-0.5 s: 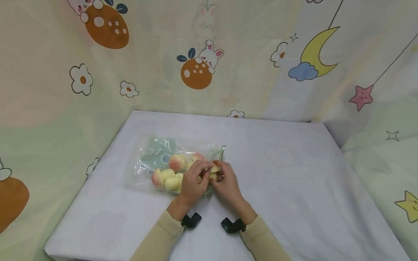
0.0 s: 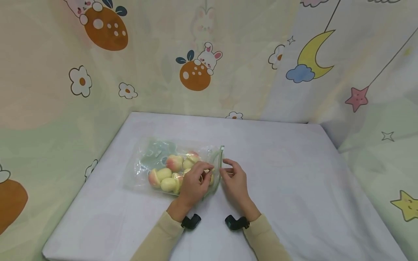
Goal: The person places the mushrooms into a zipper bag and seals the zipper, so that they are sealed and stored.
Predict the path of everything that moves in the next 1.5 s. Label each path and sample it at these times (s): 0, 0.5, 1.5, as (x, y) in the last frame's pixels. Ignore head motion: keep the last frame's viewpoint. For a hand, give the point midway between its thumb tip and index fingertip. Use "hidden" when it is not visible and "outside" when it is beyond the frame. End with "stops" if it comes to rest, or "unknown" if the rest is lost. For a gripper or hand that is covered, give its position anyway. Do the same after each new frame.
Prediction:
left hand: (214, 171) (216, 175) (217, 144)
right hand: (223, 165) (226, 150) (221, 148)

